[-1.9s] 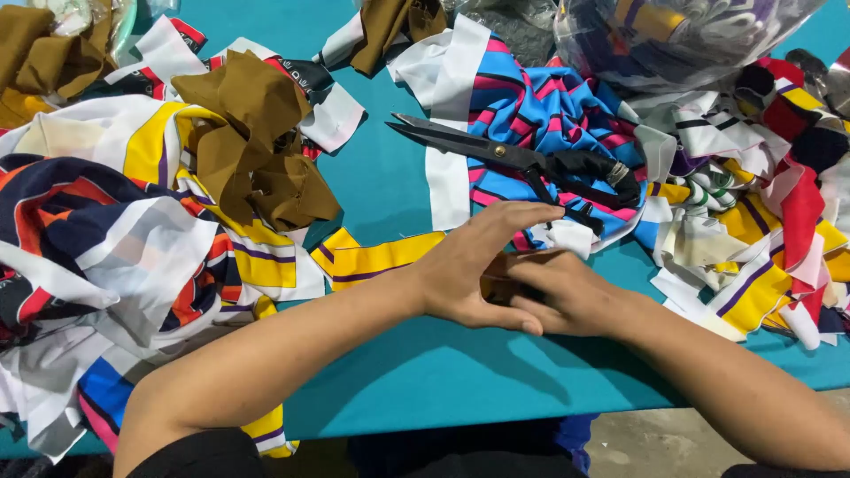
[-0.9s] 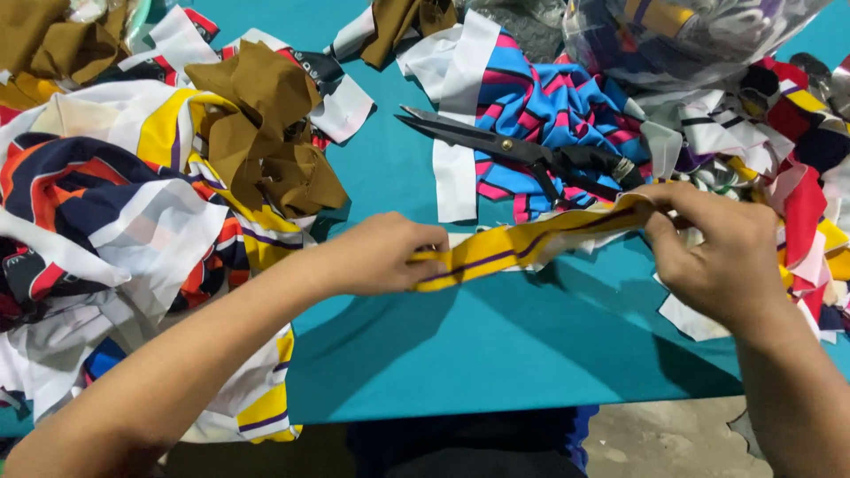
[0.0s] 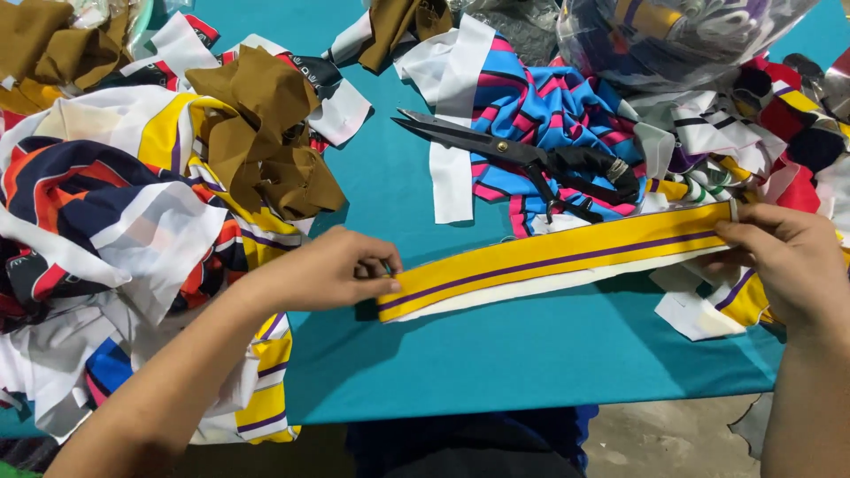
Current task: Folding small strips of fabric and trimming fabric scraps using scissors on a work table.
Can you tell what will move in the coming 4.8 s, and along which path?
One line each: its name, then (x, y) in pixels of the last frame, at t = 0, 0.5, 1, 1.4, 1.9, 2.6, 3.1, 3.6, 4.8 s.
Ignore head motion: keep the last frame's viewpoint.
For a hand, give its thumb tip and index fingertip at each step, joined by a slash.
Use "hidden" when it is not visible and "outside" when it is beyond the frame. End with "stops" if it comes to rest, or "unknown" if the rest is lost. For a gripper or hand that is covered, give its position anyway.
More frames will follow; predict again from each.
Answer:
yellow fabric strip with purple stripe: (558, 259) (570, 264) (598, 258) (618, 252) (592, 263) (445, 291) (510, 280) (510, 285) (473, 303)
left hand: (398, 292)/(403, 284) (412, 306)/(421, 284) (441, 313)/(457, 295) (509, 335)/(544, 288) (454, 301)/(467, 289) (430, 263)/(452, 249) (443, 319)/(454, 293) (431, 301)/(446, 299) (440, 301)/(458, 297)
right hand: (726, 223)/(712, 221) (735, 232)/(731, 217) (758, 216)/(748, 209) (756, 220)/(744, 212) (743, 214)/(734, 205) (466, 285)/(447, 278) (579, 278)/(576, 257) (584, 276)/(585, 282) (476, 289)/(473, 279)

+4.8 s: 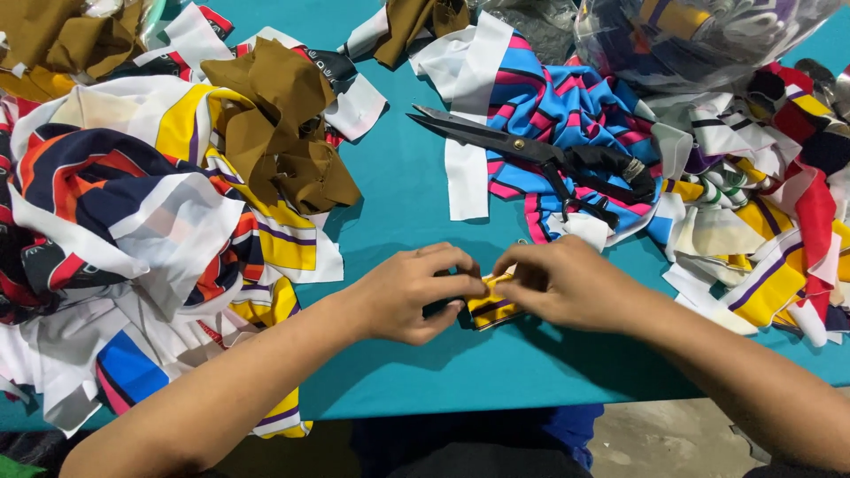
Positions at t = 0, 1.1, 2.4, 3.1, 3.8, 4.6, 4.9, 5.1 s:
yellow fabric strip with purple stripe: (491, 303) (506, 295) (509, 294) (508, 294) (494, 306) (501, 299) (510, 291) (511, 291)
left hand: (459, 300)/(478, 296) (477, 308)/(462, 308) (471, 319)/(475, 309) (472, 318)/(477, 306) (480, 309)/(460, 311) (491, 309)/(467, 308) (489, 309)/(458, 309) (489, 303)/(458, 308)
right hand: (495, 288)/(490, 279) (517, 271)/(503, 262) (620, 149)/(624, 141) (626, 147)/(631, 136) (494, 284)/(479, 278) (506, 274)/(499, 267) (527, 232)/(520, 226) (518, 225)/(513, 220)

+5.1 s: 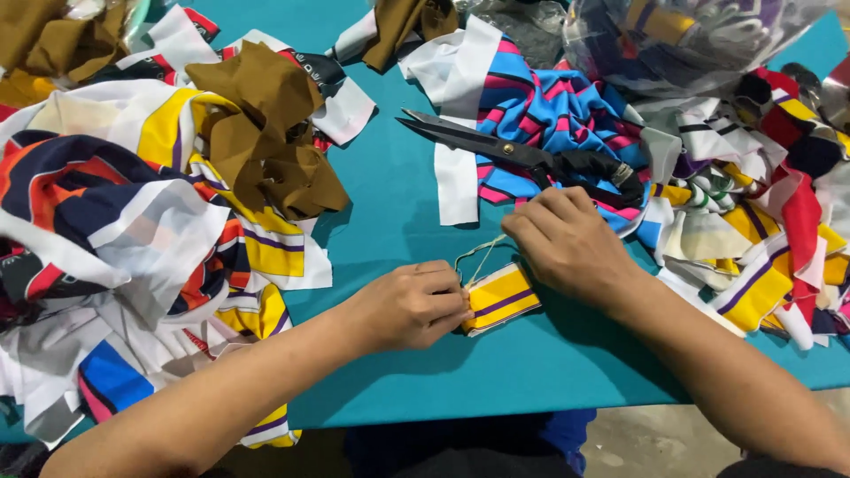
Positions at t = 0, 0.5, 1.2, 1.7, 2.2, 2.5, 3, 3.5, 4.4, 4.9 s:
yellow fabric strip with purple stripe: (502, 299) (504, 300) (500, 300) (504, 283) (494, 290) (490, 299) (531, 238) (536, 222) (601, 167) (571, 209)
left hand: (481, 311)/(449, 317) (480, 310)/(444, 316) (486, 314)/(459, 312) (480, 311)/(473, 307) (466, 298)/(456, 308) (467, 281)/(476, 266) (510, 251)/(527, 235) (535, 251)/(525, 258) (566, 240)/(561, 256) (567, 162)/(557, 182)
right hand: (510, 231)/(505, 227) (522, 208)/(525, 210) (517, 285)/(522, 286) (505, 267)/(506, 257) (493, 287)/(503, 272) (495, 299)/(493, 284) (542, 232)/(539, 218) (532, 228)/(530, 205) (620, 165)/(625, 152) (574, 211)/(570, 187)

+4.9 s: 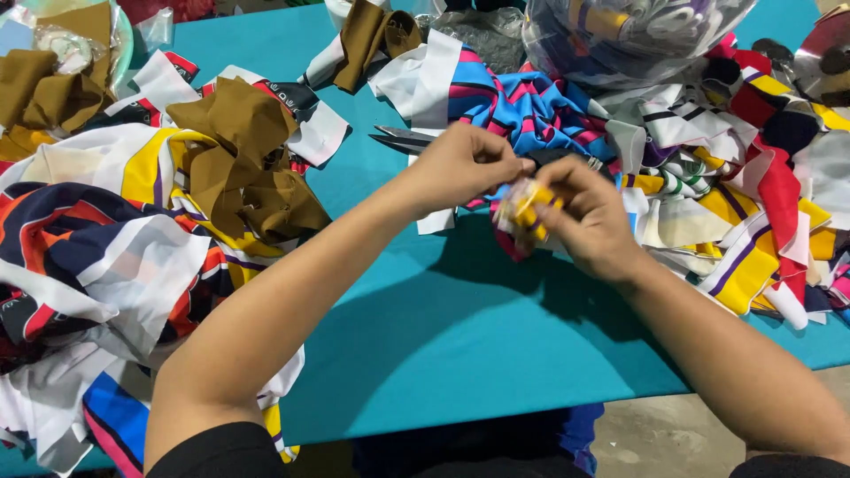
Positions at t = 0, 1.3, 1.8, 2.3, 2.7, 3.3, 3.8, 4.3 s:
yellow fabric strip with purple stripe: (531, 208) (573, 150) (782, 12) hidden hidden hidden hidden hidden
red fabric scrap: (757, 96) (757, 96) (757, 96) (757, 96) (757, 96) (757, 96) (782, 62) (773, 110)
left hand: (523, 163)/(516, 184) (582, 124)/(562, 125) (558, 146)/(534, 165) (555, 154)/(539, 170) (558, 161)/(537, 169) (594, 206)/(573, 202) (672, 249)/(700, 236) (760, 153)/(765, 129)
right hand: (533, 211)/(527, 188) (551, 160)/(560, 124) (771, 22)/(722, 34) outside (707, 89)/(736, 64) (712, 96)/(707, 129) (765, 74)/(746, 79) (822, 95)/(824, 74)

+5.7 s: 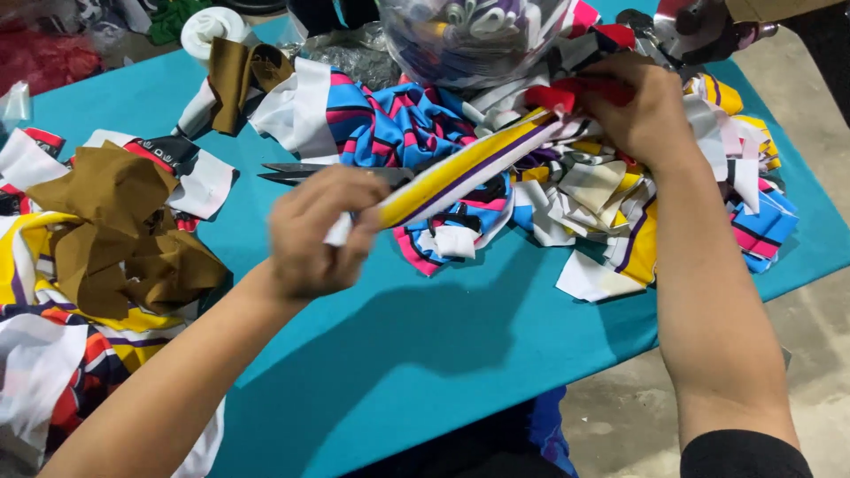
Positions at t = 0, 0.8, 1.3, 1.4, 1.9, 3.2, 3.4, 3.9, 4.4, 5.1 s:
yellow and white fabric strip with purple stripe: (458, 175) (379, 224) (345, 248) (356, 248) (366, 224) (303, 233) (289, 236) (269, 239) (257, 246) (261, 242)
left hand: (369, 209)/(375, 213) (313, 272)/(306, 236) (288, 279)/(291, 273) (288, 282)/(289, 280) (279, 257)/(290, 236) (411, 247)/(423, 209) (398, 228)/(405, 215) (371, 226)/(362, 215) (338, 206)/(314, 183) (363, 215)/(370, 204)
right hand: (590, 104)/(582, 75) (495, 130)/(493, 115) (386, 225)/(386, 206) (401, 210)/(398, 190) (434, 165)/(443, 161) (441, 181)/(460, 204) (422, 187)/(446, 206) (388, 224)/(389, 213) (401, 226)/(391, 203) (421, 249)/(417, 208)

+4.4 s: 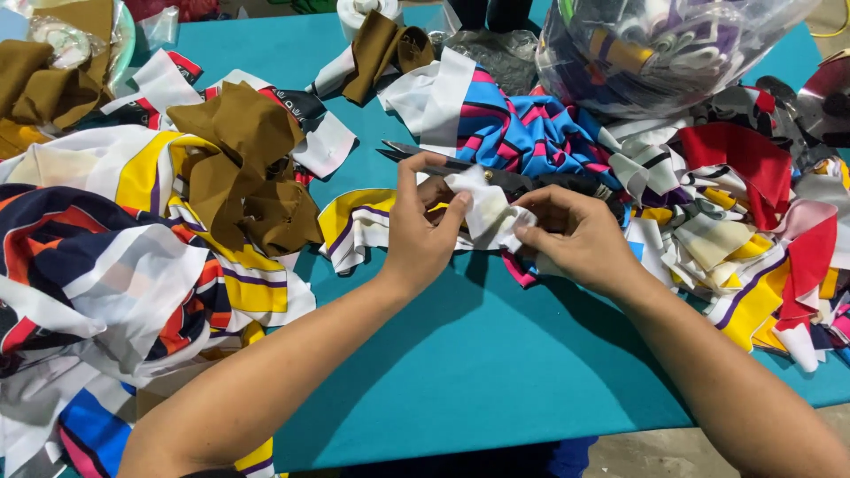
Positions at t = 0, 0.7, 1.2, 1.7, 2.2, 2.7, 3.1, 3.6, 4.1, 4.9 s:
yellow and white fabric strip with purple stripe: (379, 215) (383, 212) (393, 223) (402, 225) (394, 224) (381, 222) (379, 222) (383, 228) (379, 226) (387, 228)
left hand: (470, 196)/(455, 169) (490, 211)/(495, 202) (519, 250)/(522, 234) (538, 282)/(540, 247) (499, 264)/(515, 248) (488, 197)/(495, 217) (494, 196)/(486, 237) (479, 193)/(504, 207) (476, 215)/(497, 179) (499, 230)/(493, 167)
right hand: (518, 231)/(513, 206) (544, 259)/(538, 217) (479, 301)/(492, 293) (473, 303)/(476, 290) (555, 233)/(546, 208) (553, 216)/(516, 185) (553, 251)/(523, 240) (505, 236)/(492, 229) (513, 241)/(505, 239) (517, 211)/(524, 196)

